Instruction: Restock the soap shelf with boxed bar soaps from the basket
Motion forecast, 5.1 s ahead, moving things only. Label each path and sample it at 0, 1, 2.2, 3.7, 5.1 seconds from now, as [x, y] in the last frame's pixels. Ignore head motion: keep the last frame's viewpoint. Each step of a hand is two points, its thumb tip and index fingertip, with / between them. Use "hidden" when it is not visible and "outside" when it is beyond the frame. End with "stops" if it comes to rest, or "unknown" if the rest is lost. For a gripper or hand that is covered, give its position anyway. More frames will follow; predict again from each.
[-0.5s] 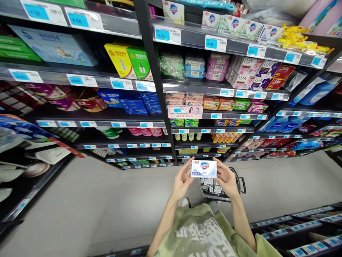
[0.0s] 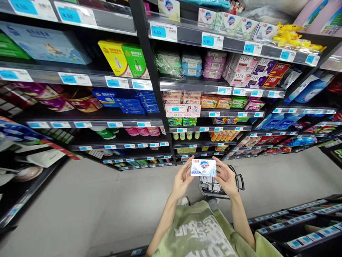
white and blue Safeguard soap box: [204, 168] [201, 174] [204, 172] [206, 170] [202, 170]
left hand: [194, 175]/[192, 161] [191, 168]/[196, 164] [195, 169]/[203, 167] [194, 170]/[202, 166] [198, 174]/[200, 167]
right hand: [214, 176]/[215, 164] [212, 170]/[212, 180] [213, 169]/[212, 164] [215, 168]/[212, 163] [210, 170]/[206, 163]

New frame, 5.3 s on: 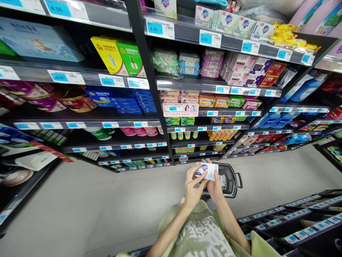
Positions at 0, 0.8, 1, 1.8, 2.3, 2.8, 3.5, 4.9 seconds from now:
white and blue Safeguard soap box: [206, 171] [203, 170] [203, 172] [199, 170] [199, 174] [197, 170] [196, 170] [201, 170]
left hand: [208, 181]/[204, 174] [199, 180]/[192, 167] [197, 178]/[191, 165] [189, 175]/[188, 163] [186, 178]/[188, 165] [186, 172]/[185, 162] [186, 173]/[184, 169] [190, 174]/[189, 170]
right hand: [216, 170]/[206, 161] [214, 169]/[212, 159] [207, 176]/[214, 159] [202, 181]/[209, 163] [207, 177]/[211, 170] [203, 176]/[209, 172] [205, 176]/[208, 170] [209, 175]/[213, 172]

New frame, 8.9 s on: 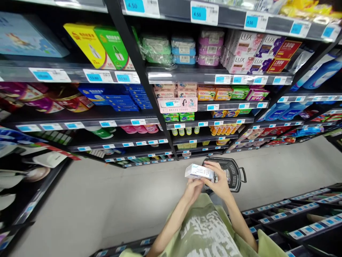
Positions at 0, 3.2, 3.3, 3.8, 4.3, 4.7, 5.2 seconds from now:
white and blue Safeguard soap box: hidden hidden hidden [209, 165] [205, 172] [208, 174] [229, 160]
right hand: [203, 177]/[204, 165] [261, 163]/[256, 166] [257, 167]/[252, 171] [233, 190]/[234, 194] [226, 197]/[229, 199] [227, 191]/[228, 194] [236, 164]/[232, 163]

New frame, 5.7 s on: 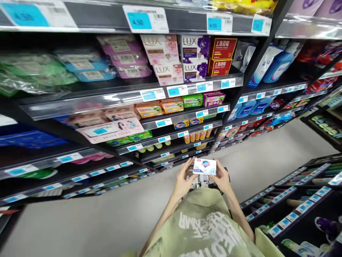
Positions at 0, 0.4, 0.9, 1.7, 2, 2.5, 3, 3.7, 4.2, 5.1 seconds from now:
white and blue Safeguard soap box: [205, 167] [190, 179] [176, 187] [210, 174] [221, 174] [225, 169] [227, 168] [235, 173] stops
left hand: [197, 173]/[191, 159] [177, 187]/[173, 167] [161, 197]/[155, 176] [204, 189]/[194, 169] [221, 187]/[207, 169] [226, 181]/[212, 166] [227, 179]/[217, 165] [236, 180]/[233, 165] [233, 181]/[226, 165] [234, 181]/[228, 167]
right hand: [208, 176]/[212, 160] [191, 191]/[198, 168] [175, 200]/[184, 176] [214, 186]/[214, 164] [227, 182]/[225, 163] [232, 176]/[236, 164] [231, 181]/[239, 164] [248, 174]/[232, 167] [242, 169]/[226, 170] [244, 169]/[227, 171]

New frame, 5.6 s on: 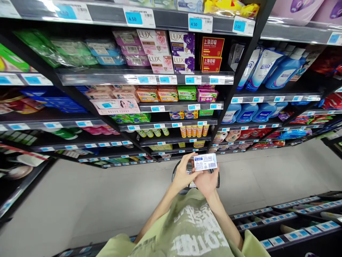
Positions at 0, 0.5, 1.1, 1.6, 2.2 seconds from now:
white and blue Safeguard soap box: [205, 162] [200, 163] [199, 162] [198, 167] [193, 161]
left hand: [200, 170]/[196, 153] [196, 169]/[193, 155] [196, 169]/[193, 159] [188, 175]/[189, 177] [189, 161]/[189, 159]
right hand: [216, 162]/[198, 159] [202, 167]/[201, 156] [190, 172]/[211, 158] [186, 177]/[206, 159] [201, 164]/[203, 157]

